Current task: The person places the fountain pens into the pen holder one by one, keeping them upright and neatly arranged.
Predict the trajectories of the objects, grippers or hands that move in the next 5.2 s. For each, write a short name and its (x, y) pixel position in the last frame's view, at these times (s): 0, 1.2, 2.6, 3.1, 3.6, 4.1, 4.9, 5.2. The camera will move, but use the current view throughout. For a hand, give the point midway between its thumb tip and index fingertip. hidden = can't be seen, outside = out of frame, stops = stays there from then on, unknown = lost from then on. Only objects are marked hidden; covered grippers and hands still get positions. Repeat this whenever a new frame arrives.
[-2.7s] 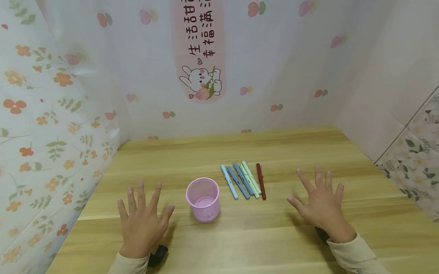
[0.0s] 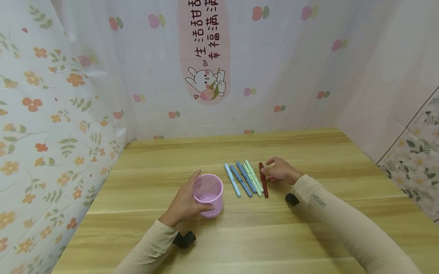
dark red fountain pen: (263, 180) (263, 180) (259, 170) (255, 169) (249, 166) (244, 164) (233, 162) (231, 162)
right hand: (267, 168) (264, 173) (259, 163) (255, 161) (250, 159) (245, 156) (237, 153) (236, 153)

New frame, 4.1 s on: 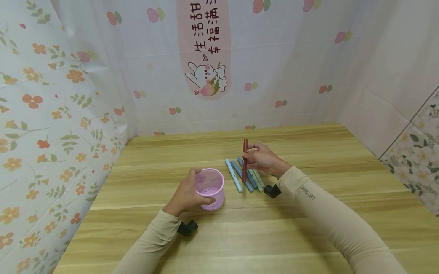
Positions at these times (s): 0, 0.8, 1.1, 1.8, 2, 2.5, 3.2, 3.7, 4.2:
dark red fountain pen: (245, 160) (234, 158) (232, 158) (227, 160) (225, 162) (222, 167) (212, 179) stops
right hand: (246, 152) (238, 149) (236, 149) (232, 149) (229, 152) (224, 157) (225, 158) (232, 154) (241, 150)

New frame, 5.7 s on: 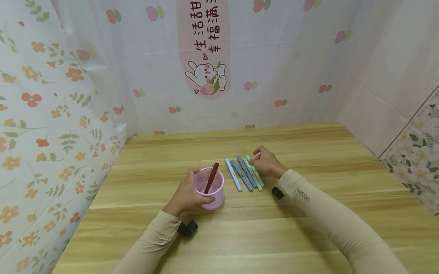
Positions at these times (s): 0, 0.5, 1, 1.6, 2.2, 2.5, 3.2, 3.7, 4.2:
light green fountain pen: (256, 172) (256, 172) (255, 170) (257, 171) (256, 169) (256, 169) (256, 167) (254, 165) (252, 164)
right hand: (254, 157) (255, 160) (255, 166) (258, 168) (259, 164) (258, 166) (258, 164) (256, 161) (252, 160)

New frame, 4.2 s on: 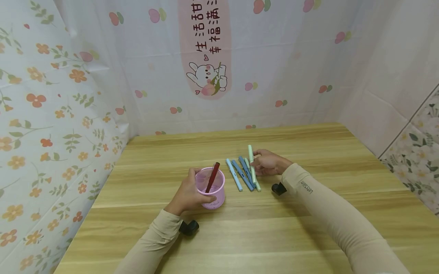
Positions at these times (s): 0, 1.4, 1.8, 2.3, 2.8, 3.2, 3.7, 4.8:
light green fountain pen: (252, 164) (242, 162) (238, 161) (234, 161) (230, 162) (228, 161) (227, 159) (224, 162)
right hand: (253, 160) (242, 157) (239, 156) (234, 156) (232, 156) (231, 155) (229, 155) (226, 158)

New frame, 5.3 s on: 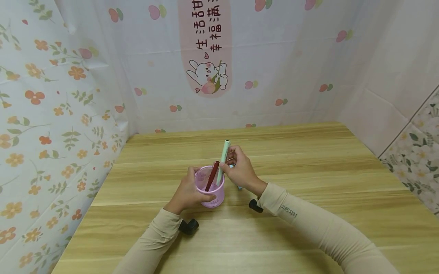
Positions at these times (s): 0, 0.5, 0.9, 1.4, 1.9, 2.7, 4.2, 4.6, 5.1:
light green fountain pen: (222, 162) (218, 173) (217, 177) stops
right hand: (225, 159) (224, 160) (225, 157) (230, 154) (237, 150) (245, 149) (251, 165) stops

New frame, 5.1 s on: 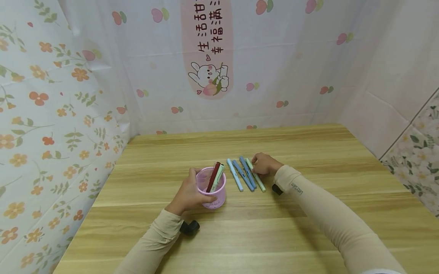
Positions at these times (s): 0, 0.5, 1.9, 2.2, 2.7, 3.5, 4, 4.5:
light green fountain pen: (256, 174) (254, 172) (251, 168) (249, 168) (247, 168) (243, 167) (241, 165) (238, 163)
right hand: (255, 168) (254, 166) (250, 162) (249, 162) (247, 162) (243, 161) (242, 158) (241, 156)

